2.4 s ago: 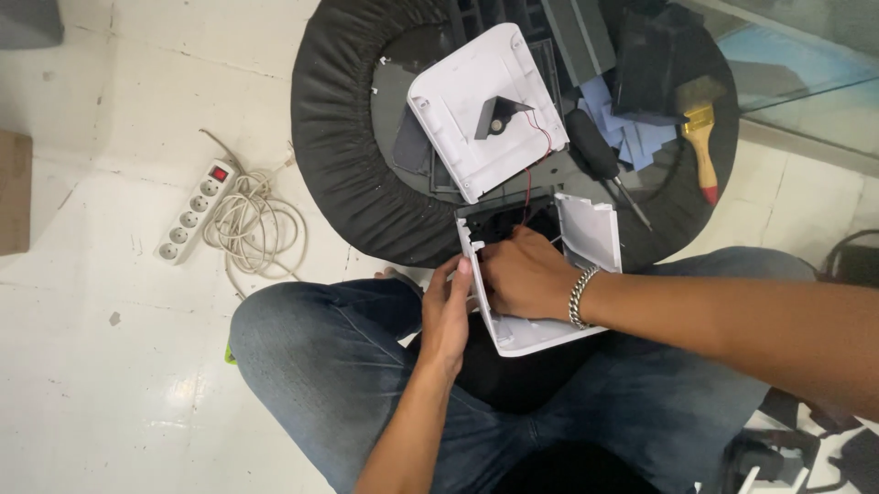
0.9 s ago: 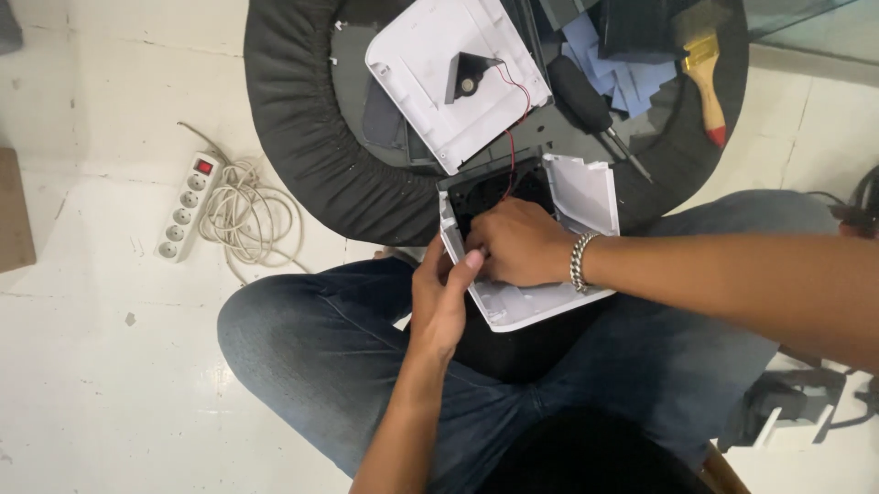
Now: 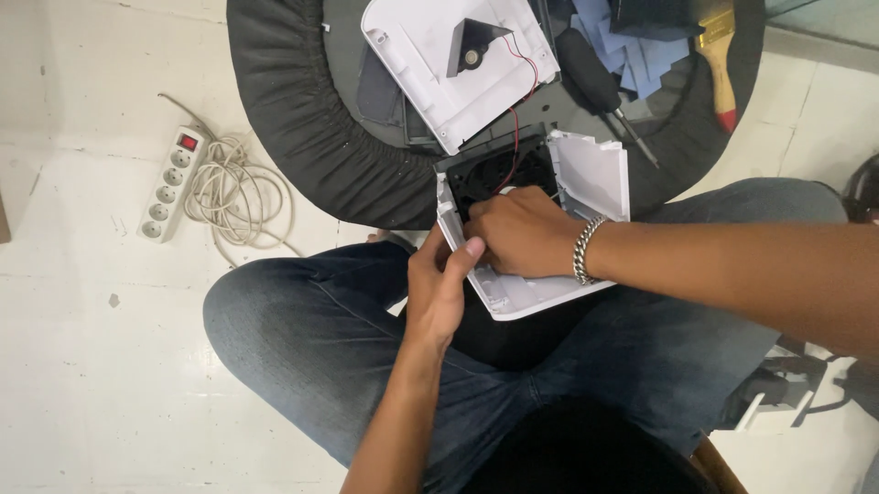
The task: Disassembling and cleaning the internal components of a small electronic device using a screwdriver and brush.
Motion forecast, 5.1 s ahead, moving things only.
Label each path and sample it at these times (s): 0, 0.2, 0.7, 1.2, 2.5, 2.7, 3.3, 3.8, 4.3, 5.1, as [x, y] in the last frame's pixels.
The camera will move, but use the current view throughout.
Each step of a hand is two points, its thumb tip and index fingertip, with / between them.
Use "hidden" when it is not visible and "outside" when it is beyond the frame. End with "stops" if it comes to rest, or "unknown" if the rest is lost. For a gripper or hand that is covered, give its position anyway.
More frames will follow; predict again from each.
white plastic housing shell: [538, 240] [537, 246] [535, 249] [526, 255] [607, 65] [605, 64] [590, 250] [558, 249] stops
black fan with gray grille: [501, 174] [504, 176] [494, 166] [489, 175] [619, 162] [617, 162] [512, 220] [504, 211] [506, 205] [510, 204]
small purple-handled screwdriver: hidden hidden [486, 189] [501, 176] [665, 230] [664, 232] hidden hidden hidden hidden
left hand: [479, 240]/[471, 221] [482, 241]/[469, 217] [475, 233]/[472, 217] [477, 237]/[447, 199] [567, 128]/[519, 106] [570, 123]/[522, 101] [427, 259]/[439, 210] [438, 236]/[420, 210] [483, 273]/[425, 203] [471, 257]/[435, 203]
right hand: [482, 250]/[494, 246] [475, 251]/[487, 247] [467, 207]/[467, 196] [491, 191]/[468, 173] [652, 142]/[666, 158] [655, 150]/[656, 155] [624, 244]/[638, 215] [611, 254]/[629, 206] [608, 257]/[629, 211] [612, 245]/[627, 198]

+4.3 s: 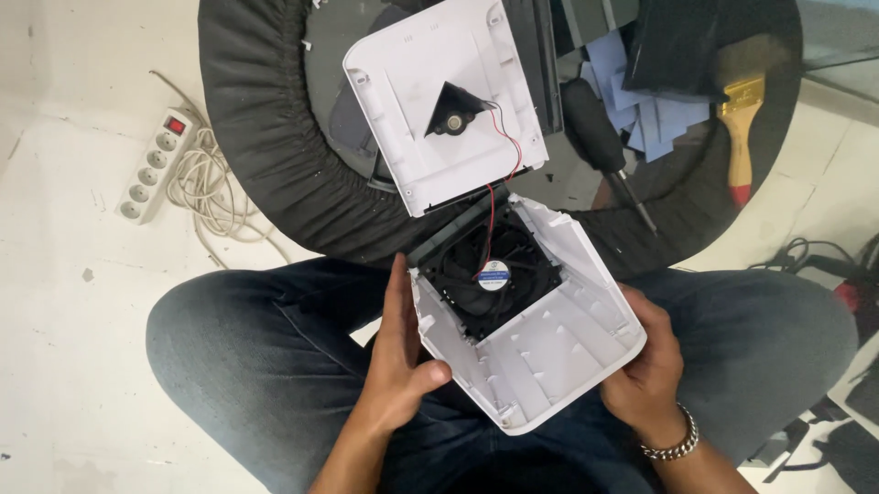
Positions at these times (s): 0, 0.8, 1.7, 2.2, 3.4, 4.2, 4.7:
white plastic housing shell: [536, 327] [534, 327] [475, 335] [484, 334] [503, 313] [513, 307] [556, 331]
black fan with gray grille: [488, 273] [491, 274] [467, 265] [474, 262] [480, 244] [469, 247] [508, 267]
small purple-handled screwdriver: hidden hidden [641, 289] [667, 263] [736, 175] [612, 230] [668, 261]
large black-handled screwdriver: [600, 140] [600, 140] [600, 140] [600, 140] [726, 129] [707, 135] [707, 135]
left hand: [439, 373]/[400, 257] [431, 348]/[411, 257] [393, 347]/[373, 254] [399, 339]/[376, 253] [419, 324]/[385, 237] [407, 323]/[395, 244] [407, 318]/[433, 250]
right hand: [592, 340]/[621, 293] [597, 333]/[621, 282] [611, 269]/[604, 259] [642, 250]/[647, 241] [691, 168]/[712, 165] [608, 270]/[575, 207] [678, 308]/[639, 243]

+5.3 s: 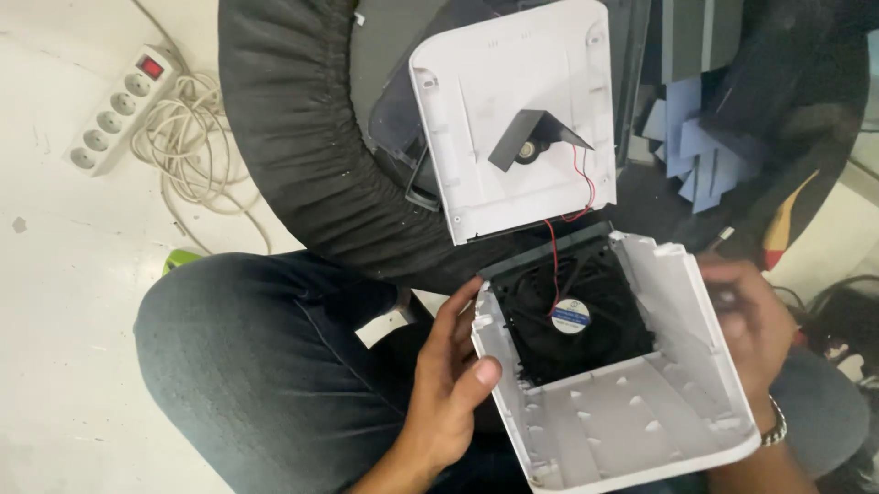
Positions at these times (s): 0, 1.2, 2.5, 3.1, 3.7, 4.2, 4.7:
white plastic housing shell: [618, 384] [612, 374] [657, 415] [698, 425] [663, 375] [662, 342] [681, 360]
black fan with gray grille: [566, 312] [554, 297] [591, 310] [600, 343] [589, 328] [601, 293] [585, 303]
left hand: [491, 366]/[481, 281] [520, 401]/[479, 284] [575, 450]/[506, 320] [593, 455]/[495, 345] [537, 387]/[507, 324] [522, 331]/[508, 278] [492, 371]/[490, 319]
right hand: [732, 320]/[695, 277] [674, 319]/[686, 259] [727, 366]/[740, 295] [732, 346]/[734, 280] [699, 312]/[668, 258] [706, 301]/[667, 243] [731, 338]/[694, 277]

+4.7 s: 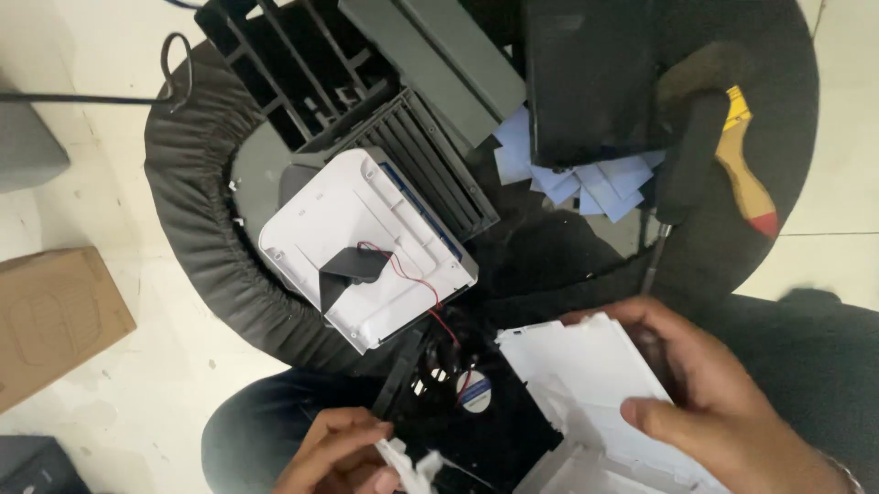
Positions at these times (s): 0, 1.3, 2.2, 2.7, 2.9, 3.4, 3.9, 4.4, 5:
white plastic housing shell: [584, 432] [536, 379] [574, 322] [534, 441] [527, 487] outside outside outside [572, 464]
black fan with gray grille: [464, 398] hidden [423, 410] [393, 373] [447, 413] [430, 428] [425, 423] [424, 415] [373, 411]
small purple-handled screwdriver: hidden [675, 404] [664, 408] [656, 351] [641, 415] [585, 493] [566, 475] [614, 448] [619, 400]
left hand: [401, 479]/[391, 430] [416, 439]/[401, 374] [399, 364]/[395, 285] [348, 446]/[356, 391] [351, 449]/[356, 410] [339, 471]/[357, 418] [342, 463]/[363, 400] [355, 457]/[351, 400] [318, 456]/[304, 421]
right hand: [617, 405]/[588, 330] [615, 325]/[587, 281] [639, 345]/[615, 307] [621, 401]/[604, 327] [597, 452]/[597, 373] outside/[526, 433] outside/[509, 434] [581, 475]/[557, 418] [594, 424]/[567, 376]

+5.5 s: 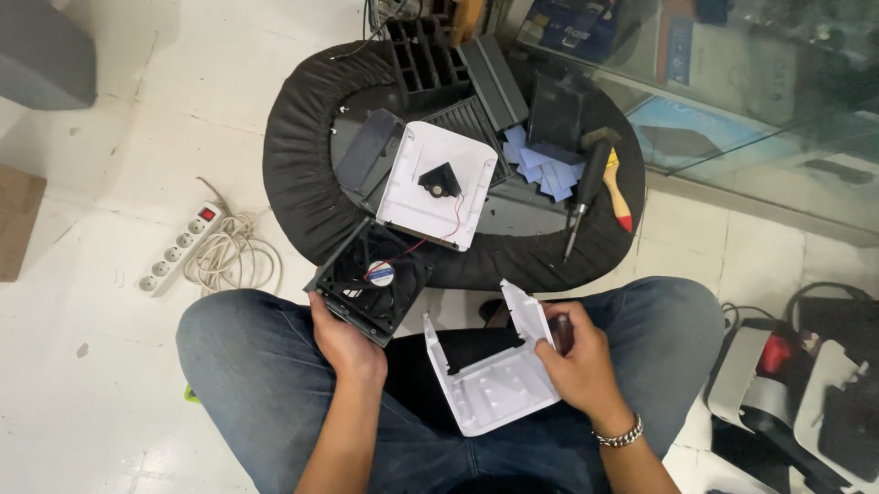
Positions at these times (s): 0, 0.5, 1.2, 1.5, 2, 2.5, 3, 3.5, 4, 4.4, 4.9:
white plastic housing shell: [494, 370] [500, 351] stops
black fan with gray grille: [372, 280] [378, 277] [374, 288] [367, 290] [338, 235] [363, 244] [367, 240] [364, 239] [349, 250] [343, 252] [362, 264]
white square lid panel with wires: [438, 185] [438, 185] [431, 193] [414, 186] [382, 124] [395, 129] stops
small purple-handled screwdriver: [560, 329] [610, 280] [507, 166] [490, 140] [449, 78] [494, 106] [532, 161] [542, 181] [500, 194] [500, 141] [466, 135]
left hand: [314, 287]/[327, 276] [324, 288]/[336, 274] [320, 305]/[335, 282] [310, 303]/[330, 275] [276, 249]/[293, 227] [300, 258]/[324, 243] [306, 266]/[301, 239] [301, 265]/[314, 250] [286, 266]/[303, 254] [283, 262]/[303, 254] [298, 273]/[318, 266]
right hand: [539, 343]/[542, 317] [565, 278]/[582, 270] [472, 170]/[486, 159] [455, 147]/[470, 133] [430, 75]/[440, 77] [465, 112]/[470, 104] [510, 169]/[505, 169] [530, 194]/[533, 188] [496, 210]/[500, 200] [469, 138]/[481, 139] [433, 131]/[445, 137]

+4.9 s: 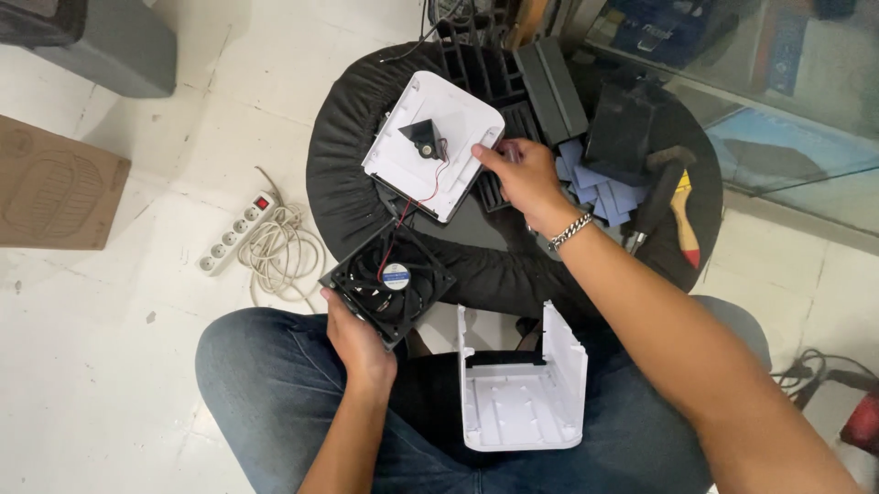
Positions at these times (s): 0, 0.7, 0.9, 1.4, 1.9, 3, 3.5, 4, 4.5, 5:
black fan with gray grille: [390, 280] [377, 253] [344, 255] [446, 295] [344, 237] [386, 235] [391, 238] [395, 250] [393, 255] [387, 254]
white square lid panel with wires: [433, 145] [438, 95] [444, 85] [527, 158] [410, 119] [427, 137] stops
small purple-handled screwdriver: [511, 154] [533, 199] [537, 206] [583, 260] [489, 90] [569, 191] [791, 153] [727, 181] [551, 192] [523, 171]
gray louvered vent panel: [511, 144] [511, 144] [511, 144] [511, 144] [511, 144] [522, 172] [702, 123] [662, 156] stops
left hand: [325, 285]/[347, 277] [305, 270]/[335, 255] [282, 281]/[299, 260] [398, 292]/[412, 290] [304, 243]/[307, 244] [347, 244]/[349, 251] [349, 251]/[356, 251] [350, 266]/[361, 253] [346, 269]/[355, 260] [362, 282]/[364, 264]
right hand: [475, 148]/[489, 154] [509, 109]/[524, 126] [522, 108]/[542, 130] [577, 176]/[590, 186] [450, 93]/[469, 99] [535, 199]/[564, 191] [748, 141]/[756, 149] [689, 177]/[705, 179] [546, 196]/[546, 185] [520, 177]/[525, 168]

